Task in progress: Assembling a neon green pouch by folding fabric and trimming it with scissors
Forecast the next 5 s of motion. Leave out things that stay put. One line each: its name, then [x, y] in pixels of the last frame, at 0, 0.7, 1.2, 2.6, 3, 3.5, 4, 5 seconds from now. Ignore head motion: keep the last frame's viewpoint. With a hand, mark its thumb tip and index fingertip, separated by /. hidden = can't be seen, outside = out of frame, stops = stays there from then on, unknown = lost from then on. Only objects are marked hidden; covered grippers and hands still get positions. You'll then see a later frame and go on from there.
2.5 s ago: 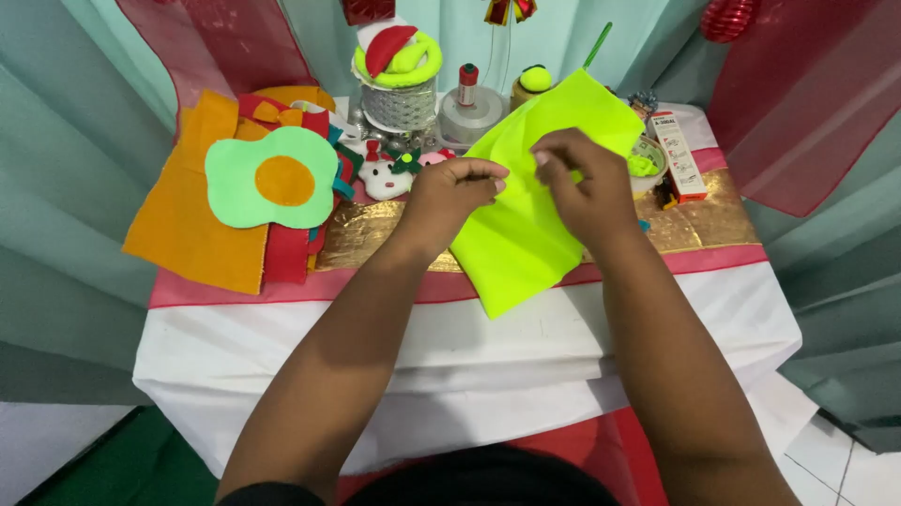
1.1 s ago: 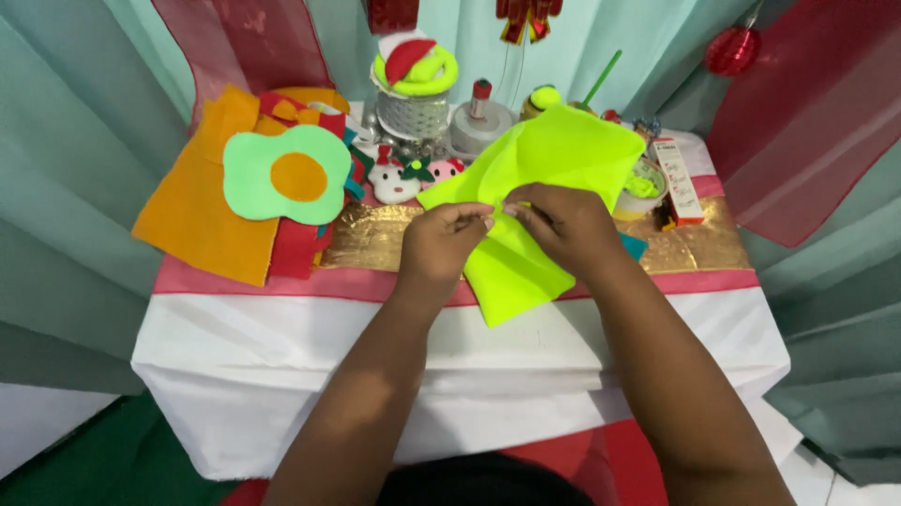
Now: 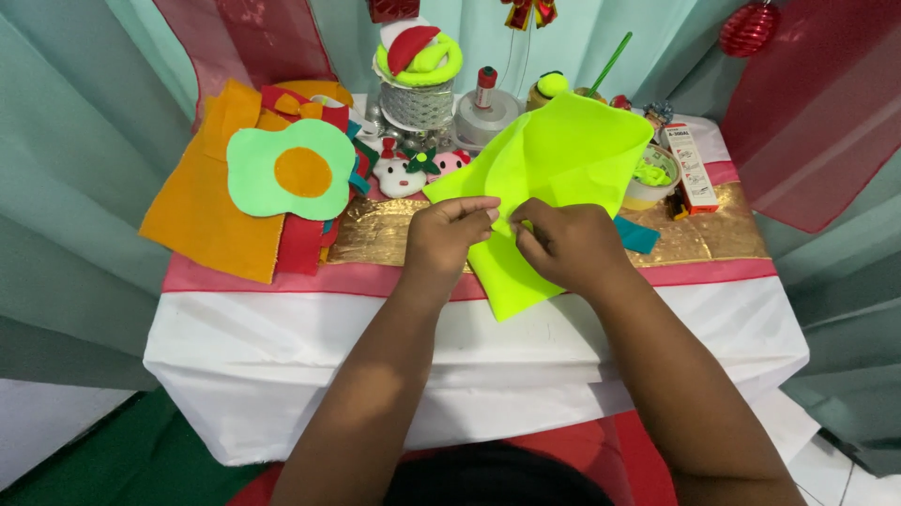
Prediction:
neon green felt pouch: [535, 197] [531, 193] [529, 192] [524, 185] [527, 187] [525, 190] [513, 184] [525, 178]
sewing needle with thread: [510, 221] [502, 221] [498, 225] [497, 212] [499, 215] [503, 218] [495, 215] [492, 215]
right hand: [524, 224]/[519, 220] [516, 235]/[505, 237] [509, 234]/[504, 239] [513, 225]/[502, 215] [512, 228]/[503, 223] [515, 226]/[507, 225] [506, 224]/[503, 217] [500, 235]/[516, 228]

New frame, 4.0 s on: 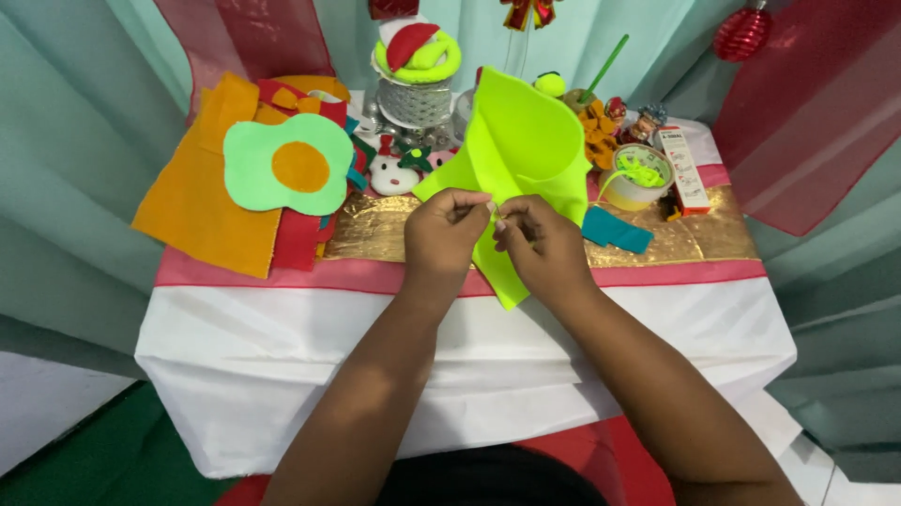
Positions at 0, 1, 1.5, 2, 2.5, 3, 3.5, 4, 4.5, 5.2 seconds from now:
neon green felt pouch: [512, 183] [524, 177] [528, 184] [527, 182] [534, 179] [534, 178] [533, 183] stops
sewing needle with thread: [494, 214] [491, 213] [501, 215] [496, 217] [503, 211] [496, 183] [507, 208] [516, 231] [516, 231] hidden
left hand: [487, 208]/[488, 194] [479, 203]/[480, 193] [491, 212]/[495, 202] [488, 211]/[489, 191] [499, 223]/[477, 164] [496, 223]/[477, 168] [495, 225]/[509, 198] [494, 218]/[509, 193] [498, 217]/[513, 196] [496, 225]/[512, 206]
right hand: [504, 222]/[502, 215] [498, 233]/[514, 227] [511, 224]/[510, 226] [511, 221]/[507, 218] [511, 209]/[509, 196] [502, 179]/[502, 183] [640, 163]/[643, 152] [524, 235]/[526, 228] [524, 234]/[519, 230] [552, 250]/[545, 258]

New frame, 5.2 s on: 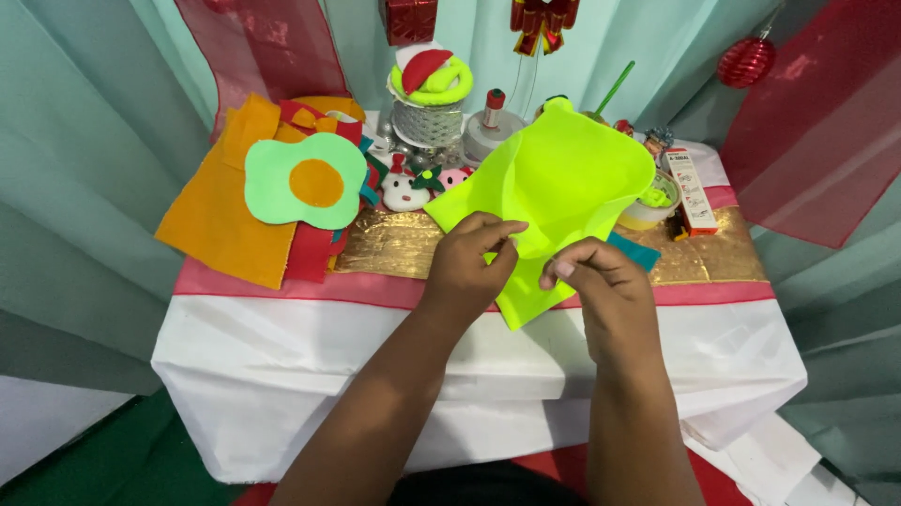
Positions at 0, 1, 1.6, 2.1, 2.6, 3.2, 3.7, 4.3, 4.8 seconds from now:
sewing needle with thread: hidden hidden hidden hidden hidden [576, 248] [554, 250] [531, 253] [529, 252]
right hand: [561, 266]/[554, 273] [538, 310]/[516, 282] [576, 296]/[566, 285] [606, 277]/[594, 266] [630, 261]/[632, 260] [598, 235]/[615, 229] [612, 228]/[662, 194] [540, 255]/[533, 250] [540, 251]/[534, 254]

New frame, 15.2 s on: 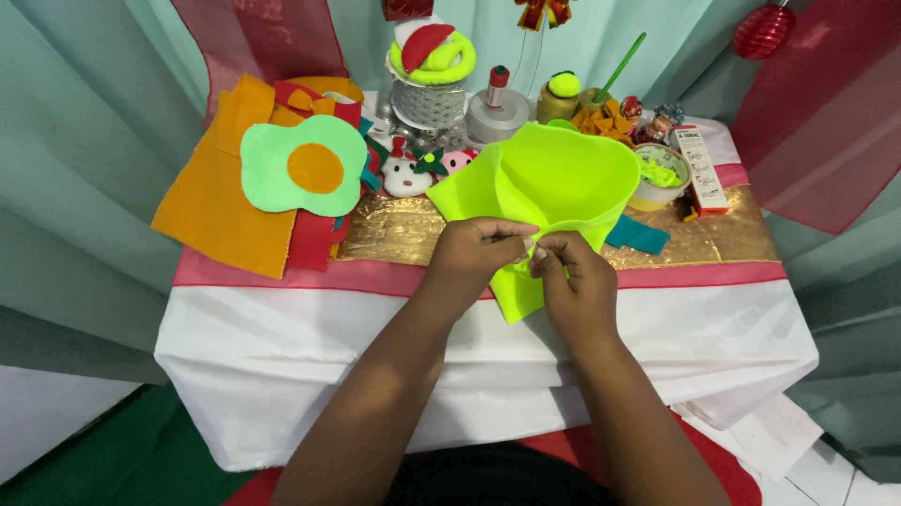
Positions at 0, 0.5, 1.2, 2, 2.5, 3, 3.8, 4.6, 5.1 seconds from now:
sewing needle with thread: [535, 247] [526, 243] [527, 243] [524, 227] [525, 232] [519, 219] [602, 190] [594, 188] [526, 232]
left hand: [527, 243]/[533, 227] [522, 240]/[525, 221] [515, 231]/[524, 219] [521, 240]/[527, 226] [524, 238]/[531, 231] [514, 235]/[523, 228] [521, 255]/[530, 242] [522, 269]/[528, 251] [514, 249]/[523, 222]
right hand: [548, 251]/[536, 252] [538, 249]/[538, 242] [538, 251]/[537, 245] [538, 245]/[537, 248] [526, 234]/[534, 223] [523, 214]/[526, 216] [623, 180]/[627, 179] [613, 177]/[607, 175] [540, 236]/[533, 226]

